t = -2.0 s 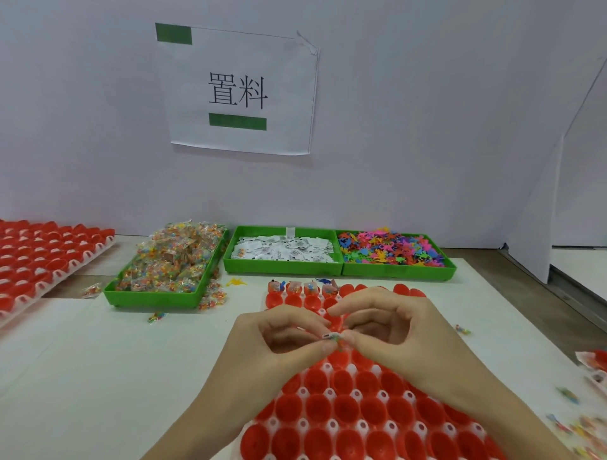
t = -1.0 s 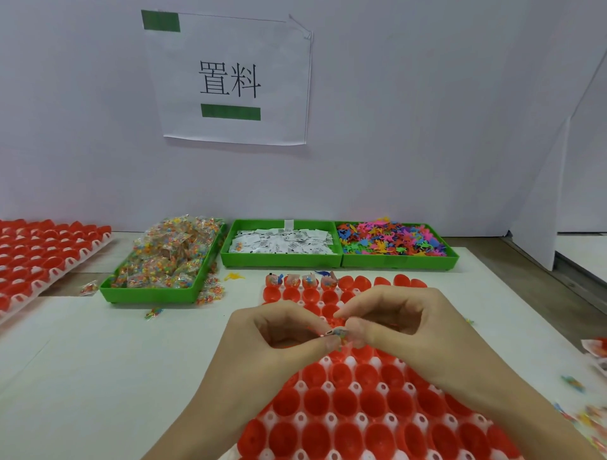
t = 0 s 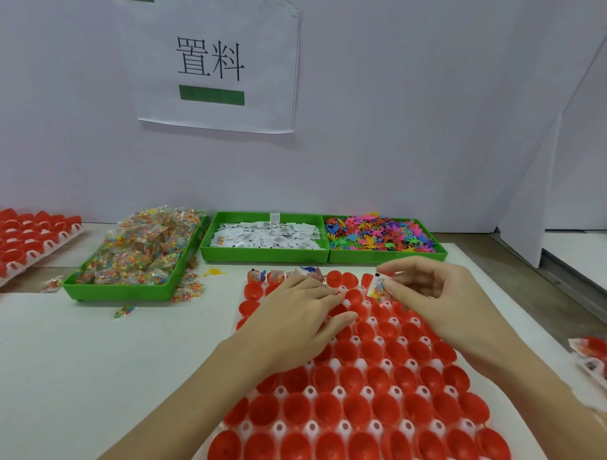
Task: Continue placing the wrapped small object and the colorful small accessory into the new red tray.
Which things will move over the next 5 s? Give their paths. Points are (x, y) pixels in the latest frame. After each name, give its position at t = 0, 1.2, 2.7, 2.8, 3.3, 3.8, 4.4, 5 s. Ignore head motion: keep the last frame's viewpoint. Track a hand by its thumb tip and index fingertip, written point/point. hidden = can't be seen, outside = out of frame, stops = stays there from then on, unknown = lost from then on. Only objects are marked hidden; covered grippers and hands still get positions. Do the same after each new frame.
wrapped packet with paper slip and trinket: (377, 287) (332, 278) (335, 279) (337, 279) (335, 279) stops
left hand: (356, 314)/(349, 292) (351, 311)/(345, 296) (350, 311)/(345, 295) (350, 311)/(345, 296) (350, 310)/(346, 295) (349, 311)/(346, 294) (346, 309)/(342, 298) (343, 306)/(341, 299)
right hand: (384, 283)/(379, 271) (338, 274)/(336, 268) (338, 274)/(341, 267) (339, 276)/(340, 270) (336, 269)/(341, 268) (337, 267)/(337, 266) (333, 274)/(328, 266) (329, 280)/(328, 275)

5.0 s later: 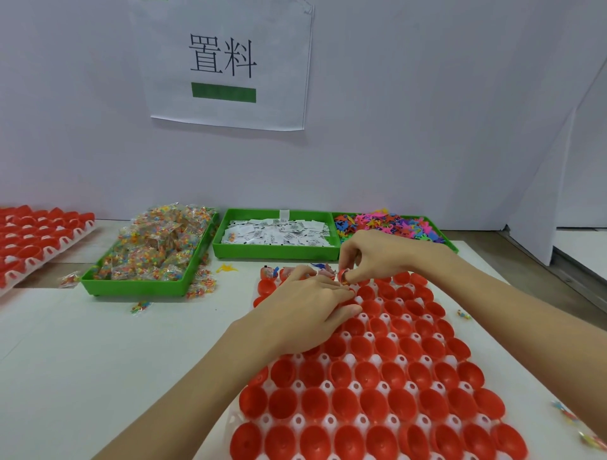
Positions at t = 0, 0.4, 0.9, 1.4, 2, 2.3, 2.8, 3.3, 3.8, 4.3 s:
clear packet of colorful candy: hidden hidden hidden hidden hidden hidden (179, 257) (248, 286) (226, 279) (227, 285)
left hand: (358, 302)/(354, 296) (361, 311)/(357, 292) (363, 311)/(361, 295) (361, 312)/(360, 295) (349, 276)/(348, 280) (187, 240)/(198, 240) (167, 260)/(174, 259) (244, 286)/(252, 282) (222, 278)/(226, 273) (225, 284)/(228, 277)
right hand: (341, 277)/(340, 272) (339, 274)/(337, 272) (352, 264)/(336, 269) (342, 273)/(332, 270) (359, 246)/(341, 244) (415, 260)/(398, 254) (451, 278)/(431, 274) (443, 284)/(421, 282) (381, 256)/(362, 253) (309, 244)/(315, 243)

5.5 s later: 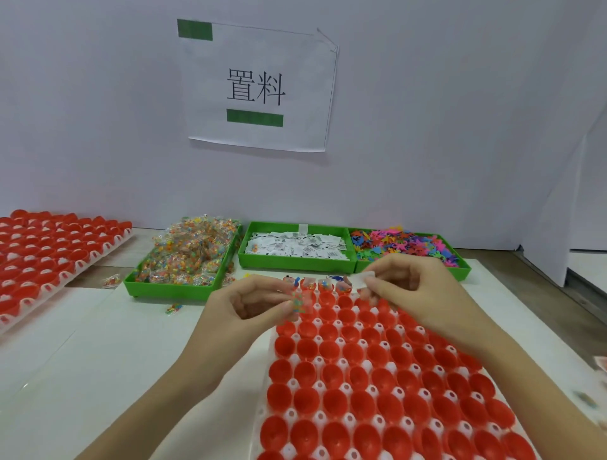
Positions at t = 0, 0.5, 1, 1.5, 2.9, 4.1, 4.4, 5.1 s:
clear packet of colorful candy: (301, 304) (344, 347) (340, 342) (318, 329) (317, 329) (443, 273) (441, 273) (387, 277)
small white paper slip: (362, 280) (359, 338) (342, 331) (321, 327) (323, 326) (446, 269) (446, 269) (390, 274)
small blue plastic trinket: hidden hidden hidden hidden (351, 289) (452, 262) (451, 264) (394, 271)
left hand: (292, 305)/(293, 290) (337, 346)/(336, 336) (335, 346)/(331, 324) (317, 330)/(322, 313) (319, 325)/(320, 313) (412, 324)/(391, 293) (412, 318)/(383, 300) (405, 318)/(374, 309)
right hand: (367, 280)/(362, 280) (356, 343)/(352, 346) (348, 332)/(343, 324) (386, 261)/(375, 262) (353, 289)/(349, 286) (447, 270)/(444, 268) (445, 273)/(446, 268) (387, 278)/(390, 272)

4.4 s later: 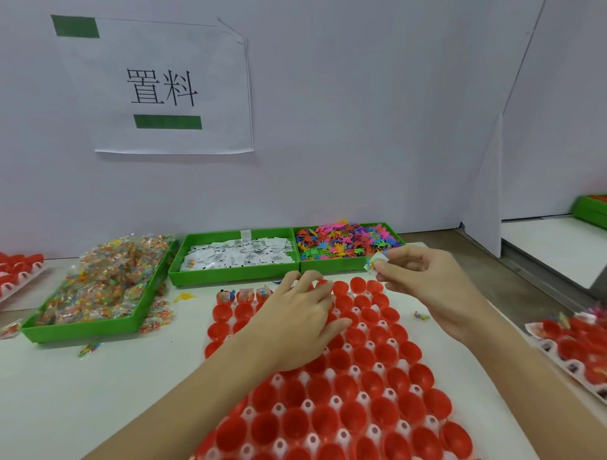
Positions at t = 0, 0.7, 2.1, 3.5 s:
clear packet of colorful candy: (374, 266) (323, 277) (318, 284) hidden
small white paper slip: (377, 261) (325, 274) (318, 280) hidden
small blue plastic trinket: (382, 254) (329, 270) hidden hidden
left hand: (349, 318)/(325, 300) (338, 319)/(316, 312) (330, 313)/(318, 306) (325, 310)/(324, 306)
right hand: (376, 265)/(379, 259) (323, 278)/(326, 271) (315, 281)/(316, 278) (322, 288)/(310, 277)

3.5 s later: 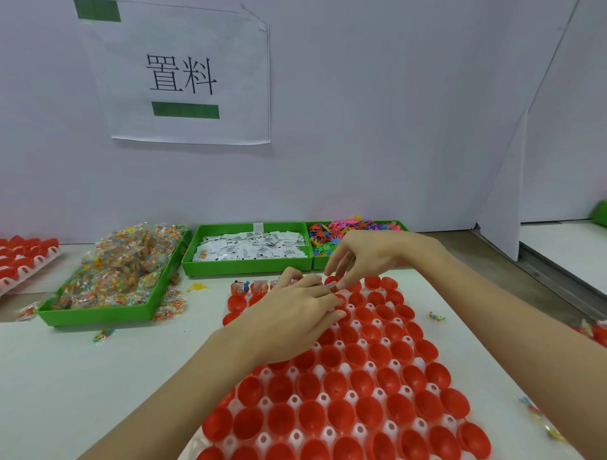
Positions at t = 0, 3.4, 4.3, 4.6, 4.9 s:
clear packet of colorful candy: hidden hidden hidden (139, 294) (120, 292)
left hand: (341, 306)/(338, 303) (148, 292)/(161, 311) (137, 299)/(137, 297) (127, 311)/(138, 301) (108, 307)/(111, 302)
right hand: (337, 284)/(325, 273) (339, 278)/(330, 274) (328, 254)/(310, 260) (290, 239)/(286, 240) (280, 256)/(291, 253)

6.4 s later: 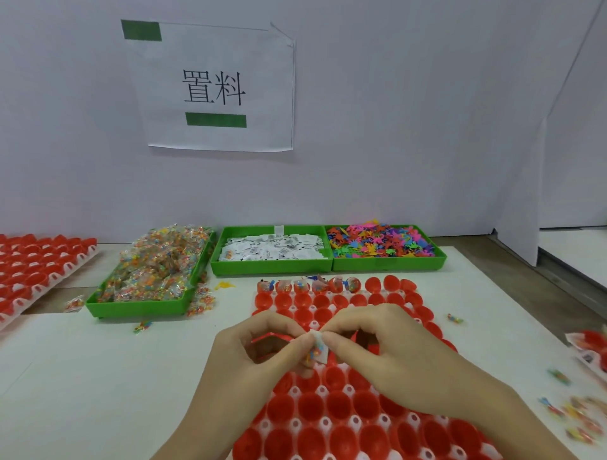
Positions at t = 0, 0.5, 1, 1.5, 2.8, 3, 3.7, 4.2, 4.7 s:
clear packet of colorful candy: (311, 355) (316, 351) (302, 337) (279, 329) (319, 350) (317, 351) (396, 294) (383, 270) (372, 283)
small white paper slip: (320, 346) (316, 338) (302, 333) (282, 323) (319, 341) (315, 339) (396, 288) (382, 266) hidden
small green plastic trinket: hidden hidden hidden hidden (320, 330) (323, 332) (404, 283) (389, 261) (375, 276)
left hand: (313, 340)/(305, 342) (316, 348)/(315, 329) (301, 339)/(302, 331) (281, 326)/(284, 319) (317, 345)/(314, 333) (317, 348)/(310, 334) (382, 302)/(377, 304) (402, 317)/(386, 295) (389, 303)/(380, 299)
right hand: (322, 331)/(314, 353) (317, 337)/(311, 356) (372, 290)/(353, 293) (425, 241)/(420, 239) (326, 323)/(311, 322) (320, 342)/(309, 325) (396, 292)/(391, 279) (382, 267)/(381, 259) (370, 280)/(370, 276)

